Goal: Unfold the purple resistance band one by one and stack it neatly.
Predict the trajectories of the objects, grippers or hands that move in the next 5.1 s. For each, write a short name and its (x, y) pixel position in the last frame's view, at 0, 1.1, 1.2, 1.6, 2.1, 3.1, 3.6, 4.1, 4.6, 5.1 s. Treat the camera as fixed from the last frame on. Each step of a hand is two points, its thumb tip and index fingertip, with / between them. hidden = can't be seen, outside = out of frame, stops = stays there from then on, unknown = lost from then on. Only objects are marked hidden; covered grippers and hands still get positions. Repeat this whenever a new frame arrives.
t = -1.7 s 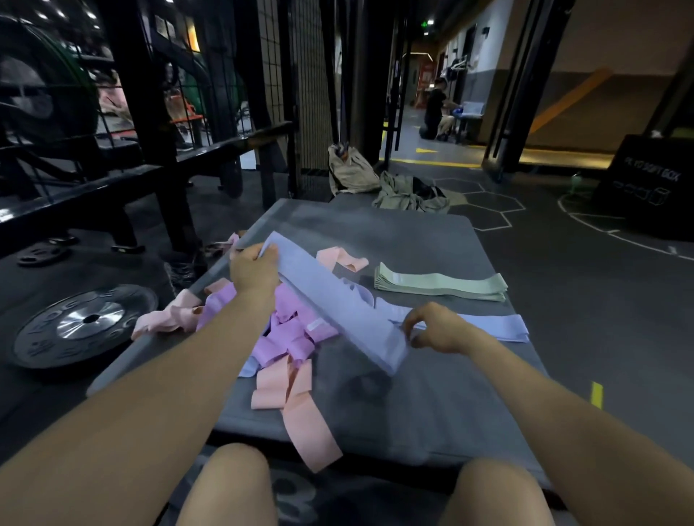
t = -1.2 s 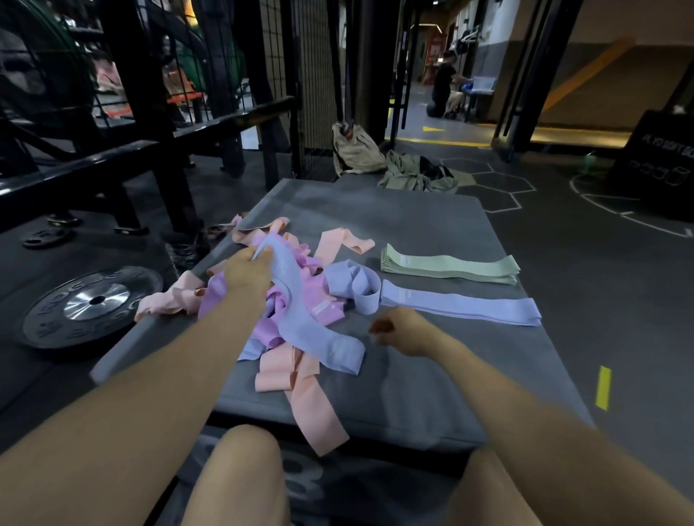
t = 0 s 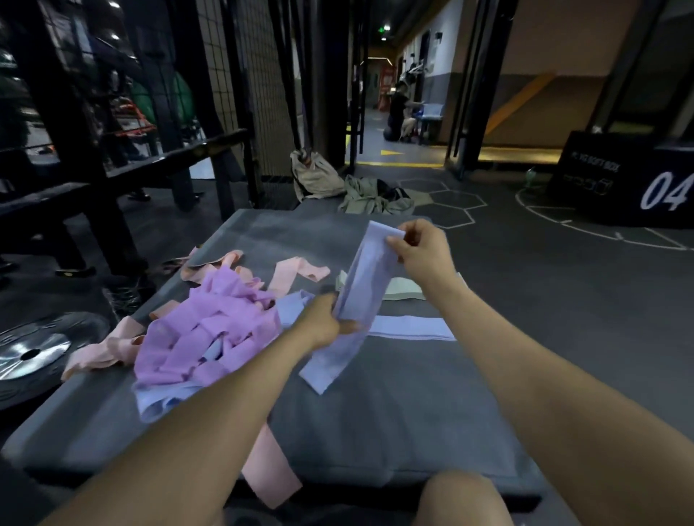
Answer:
lavender resistance band: (358, 298) (415, 308) (417, 306) (411, 316) (409, 321) (400, 321) (406, 327) stops
lavender resistance band: (291, 308) (291, 308) (291, 308) (291, 308) (291, 308) (291, 308) (317, 302) (280, 284) (256, 230) (314, 316)
left hand: (364, 327)/(349, 315) (346, 291)/(344, 294) (346, 287)/(346, 297) (344, 293)/(338, 308) (346, 307)/(337, 306) (350, 337)/(353, 312) (302, 294)/(307, 287) (278, 292)/(275, 275) (256, 229)/(260, 228) (266, 252)/(276, 237)
right hand: (389, 238)/(392, 238) (492, 312)/(487, 307) (491, 308)/(488, 307) (480, 311)/(479, 317) (486, 319)/(486, 313) (403, 341)/(401, 310) (337, 311)/(341, 297) (303, 274)/(298, 280) (281, 193)/(286, 196) (335, 269)/(357, 279)

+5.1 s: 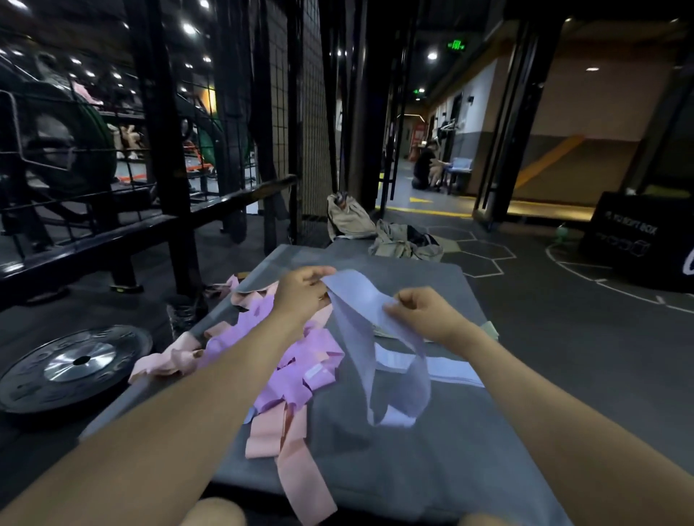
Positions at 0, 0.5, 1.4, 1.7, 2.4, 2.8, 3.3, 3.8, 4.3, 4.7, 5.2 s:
lavender resistance band: (374, 342) (354, 341) (346, 394) (359, 429) (355, 432) (371, 433) (446, 354) (450, 358) (450, 357) (447, 358) (441, 355)
left hand: (326, 285)/(335, 274) (345, 287)/(348, 275) (285, 360)/(301, 357) (286, 373)/(283, 388) (277, 398)/(270, 380) (288, 373)/(285, 374) (367, 327)/(362, 327) (376, 341)/(371, 338) (378, 346)/(368, 335) (397, 377)/(396, 341) (396, 374)/(396, 350)
right hand: (384, 305)/(404, 315) (348, 331)/(349, 317) (407, 400)/(399, 396) (406, 403)/(402, 410) (429, 425)/(438, 428) (444, 408)/(442, 414) (509, 356)/(509, 356) (514, 361)/(512, 362) (508, 363)/(516, 356) (439, 384)/(439, 349) (441, 381)/(439, 352)

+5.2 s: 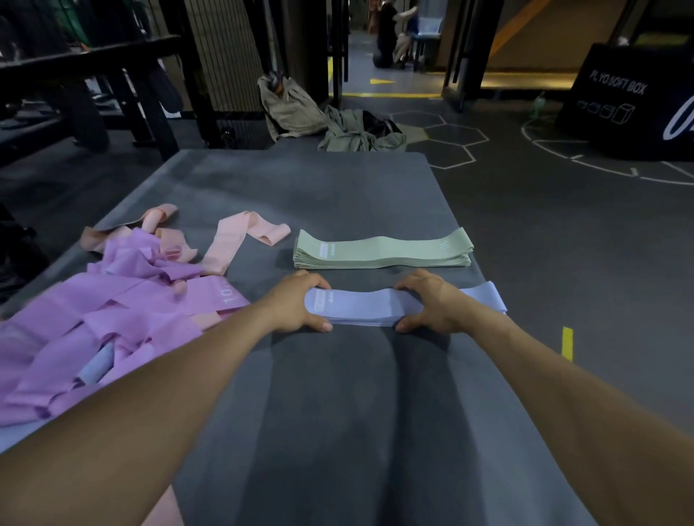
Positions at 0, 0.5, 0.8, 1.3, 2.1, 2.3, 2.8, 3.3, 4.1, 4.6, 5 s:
lavender resistance band: (385, 304) (385, 332) stops
lavender resistance band: (97, 363) (97, 363) (97, 362) (97, 360) outside outside outside (191, 362) (250, 384) (246, 389) (231, 383)
left hand: (330, 324)/(330, 288) (308, 298)/(308, 270) (199, 309)/(206, 284) (93, 366)/(81, 375) outside outside outside (103, 280)/(108, 286) (226, 320)/(222, 327) (220, 325)/(222, 339) (206, 320)/(210, 313)
right hand: (394, 327)/(392, 284) (356, 310)/(359, 270) (252, 319)/(262, 284) (133, 360)/(134, 341) outside/(10, 229) outside/(5, 183) (87, 183)/(76, 189) (258, 277)/(212, 276) (277, 321)/(259, 312) (240, 324)/(239, 325) (239, 321)/(226, 322)

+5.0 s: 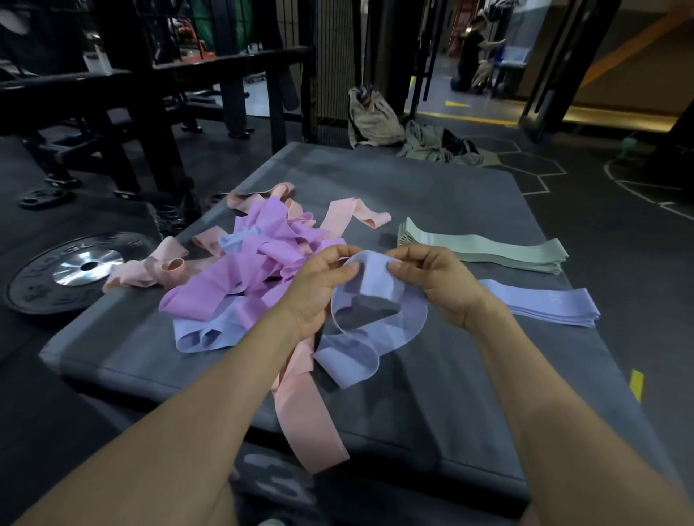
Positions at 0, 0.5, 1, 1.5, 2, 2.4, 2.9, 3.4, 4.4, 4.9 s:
lavender resistance band: (371, 314) (365, 315) (388, 297) (426, 285) (511, 259) (492, 250) (487, 276) (507, 292) (497, 286) (492, 292)
left hand: (358, 263)/(366, 257) (357, 263)/(356, 237) (392, 266)/(379, 276) (431, 264)/(423, 270) (404, 285)/(409, 281) (376, 261)/(375, 222) (366, 261)/(365, 240) (416, 275)/(418, 278) (413, 252)/(417, 236) (405, 260)/(412, 248)
right hand: (386, 268)/(379, 266) (380, 261)/(375, 263) (437, 235)/(431, 241) (498, 235)/(494, 237) (627, 237)/(628, 238) (606, 268)/(605, 267) (600, 292)/(599, 286) (627, 318)/(623, 306) (607, 297)/(602, 290) (604, 305)/(598, 299)

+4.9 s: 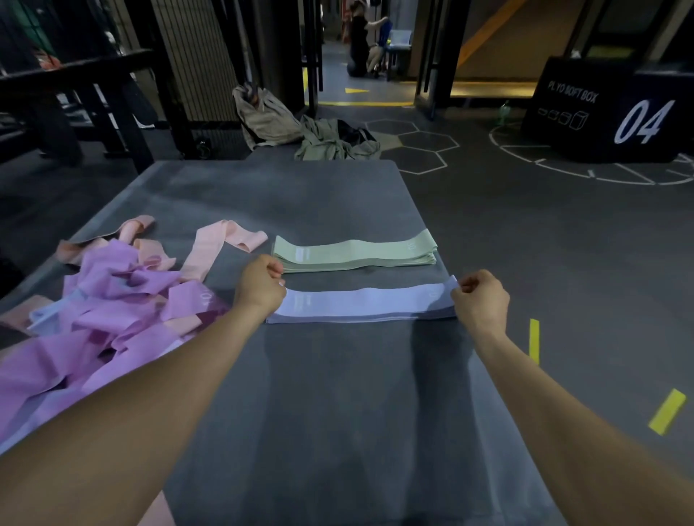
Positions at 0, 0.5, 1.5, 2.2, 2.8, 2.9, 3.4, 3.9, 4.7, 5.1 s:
lavender resistance band: outside outside outside outside outside outside (149, 361) (149, 374) (151, 418) (163, 400)
left hand: (277, 286)/(281, 270) (326, 328)/(329, 277) (223, 332)/(229, 309) outside outside outside (176, 332)/(162, 319) (174, 324)/(176, 321) (173, 342)/(178, 339) (173, 340)/(146, 367)
right hand: (468, 291)/(463, 286) (390, 325)/(388, 281) (262, 337)/(261, 303) (24, 458)/(22, 422) outside (1, 313)/(11, 344) (196, 319)/(198, 324) (188, 337)/(184, 339) (210, 300)/(230, 314) (216, 304)/(231, 314)

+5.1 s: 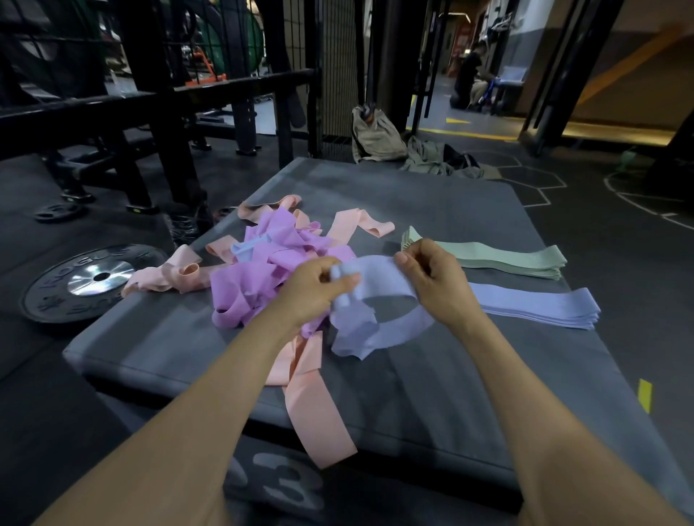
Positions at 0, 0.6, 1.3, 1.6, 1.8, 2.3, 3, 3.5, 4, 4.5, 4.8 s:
lavender resistance band: (377, 304) (364, 295) (349, 310) (346, 310) (351, 302) (419, 276) (497, 282) (498, 292) (491, 292) (485, 295) (485, 293)
left hand: (357, 276)/(339, 290) (308, 242)/(315, 237) (295, 266)/(304, 257) (292, 274)/(302, 260) (294, 261)/(306, 253) (313, 251)/(322, 237) (405, 252)/(403, 245) (409, 269)/(411, 261) (419, 271)/(410, 254) (419, 304)/(424, 274) (424, 304)/(428, 266)
right hand: (396, 255)/(405, 266) (405, 275)/(413, 266) (400, 316)/(385, 313) (405, 327)/(408, 327) (417, 292)/(425, 308) (506, 281)/(518, 296) (593, 284)/(591, 286) (593, 293)/(594, 295) (561, 282)/(578, 268) (480, 314)/(480, 283) (474, 311)/(477, 276)

